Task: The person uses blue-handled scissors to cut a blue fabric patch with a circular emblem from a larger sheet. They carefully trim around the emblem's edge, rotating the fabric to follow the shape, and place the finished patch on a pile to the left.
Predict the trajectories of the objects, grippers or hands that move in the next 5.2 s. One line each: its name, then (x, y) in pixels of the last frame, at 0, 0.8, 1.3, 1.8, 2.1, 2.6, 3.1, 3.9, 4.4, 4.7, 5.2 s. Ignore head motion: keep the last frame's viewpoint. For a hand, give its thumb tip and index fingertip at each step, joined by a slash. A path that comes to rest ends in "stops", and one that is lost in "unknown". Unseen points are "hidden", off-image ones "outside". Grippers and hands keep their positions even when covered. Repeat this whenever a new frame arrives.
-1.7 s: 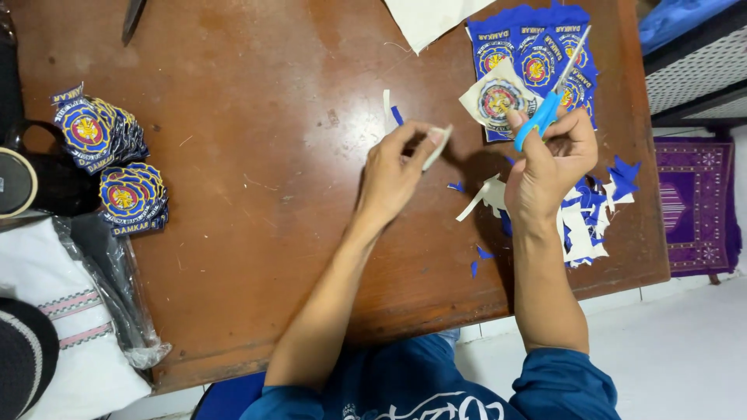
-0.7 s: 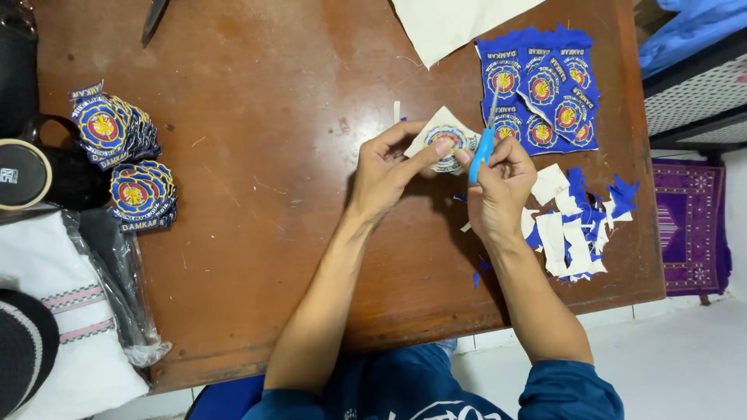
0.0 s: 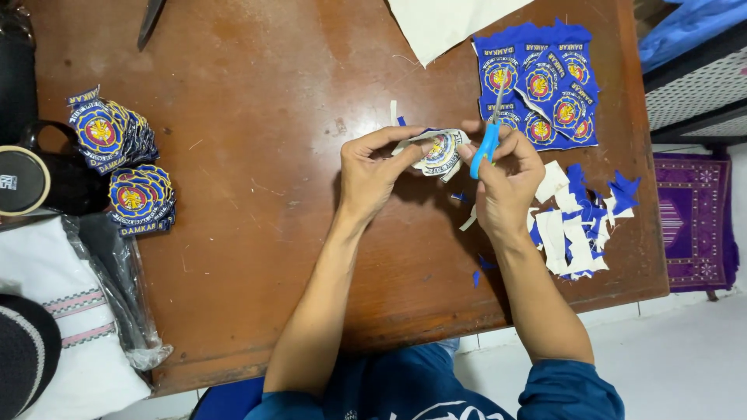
blue-handled scissors: (490, 133) (448, 181) (452, 143) (425, 173) stops
blue emblem patch with white backing: (435, 149) (424, 142) (390, 139) (378, 132) (380, 134) (379, 137) (381, 137) (380, 139) (382, 139) (386, 134) (385, 134)
left hand: (436, 149)/(427, 129) (415, 128)/(432, 148) (402, 134)/(389, 109) (395, 133)/(380, 117) (394, 135)/(380, 114) (390, 139)/(375, 110) (391, 146)/(372, 115) (389, 145)/(370, 118) (392, 149)/(381, 118) (393, 151)/(375, 110) (393, 151)/(372, 114)
right hand: (454, 147)/(484, 164) (433, 176)/(458, 196) (433, 162)/(447, 156) (413, 204)/(424, 191) (413, 203)/(429, 195) (418, 213)/(427, 201) (421, 210)/(431, 204) (421, 211)/(431, 203) (423, 209)/(437, 200) (422, 207)/(437, 199) (420, 208)/(430, 202)

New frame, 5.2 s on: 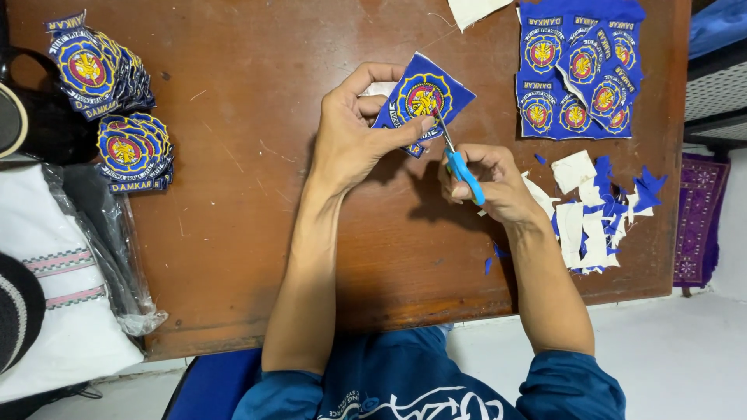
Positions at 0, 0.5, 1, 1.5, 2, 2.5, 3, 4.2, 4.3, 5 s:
blue emblem patch with white backing: (424, 104) (422, 109) (422, 109) (430, 111) (431, 111) (438, 113) (431, 130) (435, 128) (434, 129) (431, 133)
left hand: (432, 125)/(411, 80) (431, 131)/(413, 82) (430, 133)/(413, 83) (439, 131)/(430, 100) (443, 126)/(428, 113) (455, 118)/(440, 110) (448, 135)/(429, 124) (448, 121)/(436, 121) (450, 120)/(438, 119) (446, 126)/(436, 120)
right hand: (451, 191)/(459, 185) (449, 196)/(469, 185) (451, 195)/(470, 188) (455, 194)/(449, 180) (457, 192)/(443, 173) (461, 194)/(447, 176) (461, 189)/(451, 181) (456, 188)/(447, 172) stops

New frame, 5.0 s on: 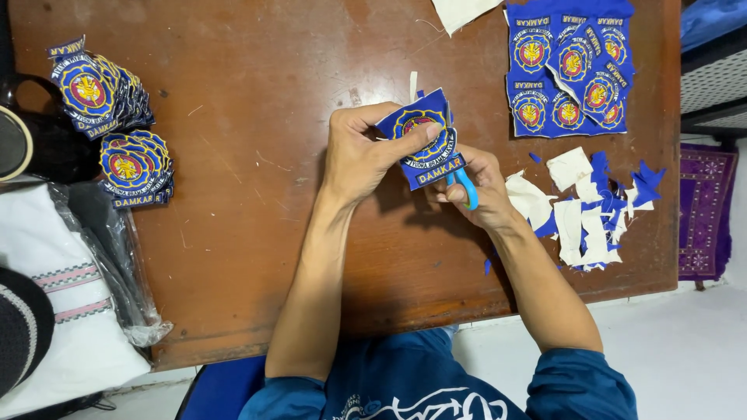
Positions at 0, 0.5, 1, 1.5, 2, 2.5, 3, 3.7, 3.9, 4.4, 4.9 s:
right hand: (445, 193)/(441, 176) (441, 189)/(438, 172) (441, 193)/(440, 174) (439, 191)/(443, 177) (435, 193)/(445, 180) (430, 198)/(447, 184) (428, 200)/(443, 187) (437, 201)/(436, 184) (438, 196)/(437, 180) (438, 202)/(439, 184) (443, 193)/(437, 176)

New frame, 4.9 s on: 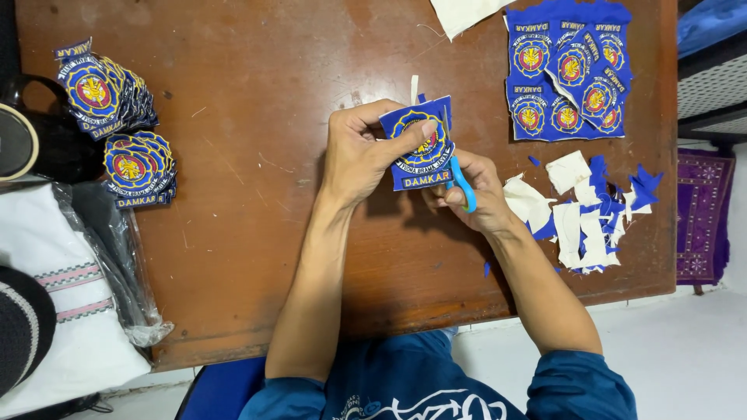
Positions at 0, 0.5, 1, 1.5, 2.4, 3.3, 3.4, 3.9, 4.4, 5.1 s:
blue-handled scissors: (455, 169) (457, 167) (458, 164) (459, 163) (460, 165) (450, 157) (448, 155) (446, 154) (444, 161) (445, 165)
blue emblem patch with white backing: (418, 141) (424, 137) (428, 134) (430, 132) (435, 134) (420, 130) (418, 126) (414, 112) stops
left hand: (435, 128)/(425, 121) (437, 123)/(427, 116) (442, 120)/(433, 112) (441, 119)/(434, 109) (451, 122)/(442, 112) (439, 125)/(431, 110) (432, 123)/(426, 108) (432, 116)/(415, 88) (433, 122)/(414, 80) (430, 131)/(418, 73)
right hand: (443, 195)/(437, 178) (445, 189)/(439, 180) (443, 186)/(439, 178) (441, 178)/(437, 171) (441, 180)/(435, 170) (431, 180)/(448, 175) (430, 176)/(448, 171) (426, 179)/(439, 173) (437, 193)/(434, 172) (444, 198)/(434, 185)

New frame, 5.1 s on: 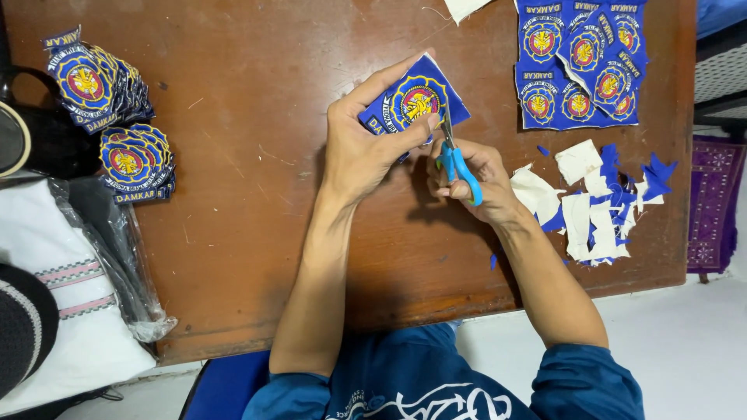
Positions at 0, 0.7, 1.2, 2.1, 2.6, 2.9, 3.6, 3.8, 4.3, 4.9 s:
blue emblem patch with white backing: (416, 105) (411, 106) (411, 104) (415, 108) (418, 108) (423, 111) stops
left hand: (437, 122)/(424, 60) (434, 120)/(420, 60) (435, 119)/(416, 64) (431, 105)/(420, 88) (437, 103)/(422, 92) (441, 107)/(425, 91) (441, 101)/(423, 84) stops
right hand: (451, 191)/(441, 177) (448, 190)/(431, 163) (441, 189)/(429, 159) (440, 184)/(431, 162) (441, 183)/(431, 157) (445, 184)/(432, 156) (440, 174)/(437, 162) (439, 173)/(438, 162) (436, 173)/(438, 167) (434, 173)/(439, 170)

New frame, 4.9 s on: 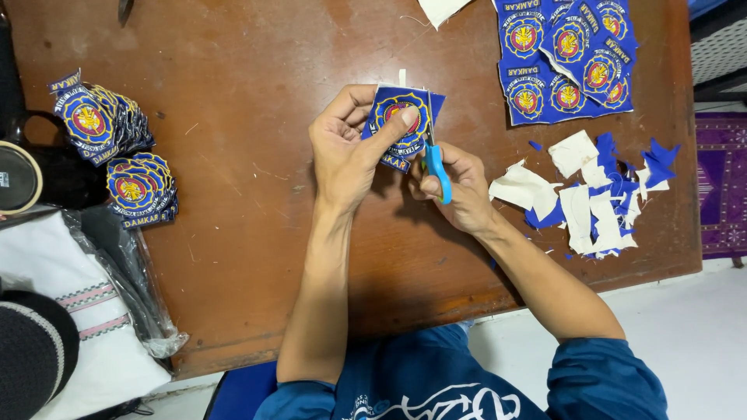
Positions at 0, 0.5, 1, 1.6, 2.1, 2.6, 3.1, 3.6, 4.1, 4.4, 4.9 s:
blue emblem patch with white backing: (402, 124) (399, 125) (395, 126) (389, 128) (385, 126) (386, 115) (383, 119) (381, 123) (377, 126) (378, 124) (391, 128)
left hand: (416, 112)/(396, 95) (415, 116)/(395, 94) (411, 121)/(392, 94) (404, 128)/(389, 99) (403, 128)/(386, 95) (405, 115)/(386, 81) (405, 123)/(382, 84) (406, 129)/(384, 92) (400, 134)/(380, 94) (400, 132)/(380, 95) (413, 137)/(393, 102)
right hand: (419, 178)/(425, 174) (418, 183)/(429, 180) (417, 190)/(420, 172) (428, 194)/(422, 173) (428, 194)/(432, 181) (424, 189)/(433, 180) (424, 193)/(429, 181) (426, 196)/(438, 186) (426, 198)/(442, 188) (430, 197)/(437, 187) (441, 197)/(431, 192)

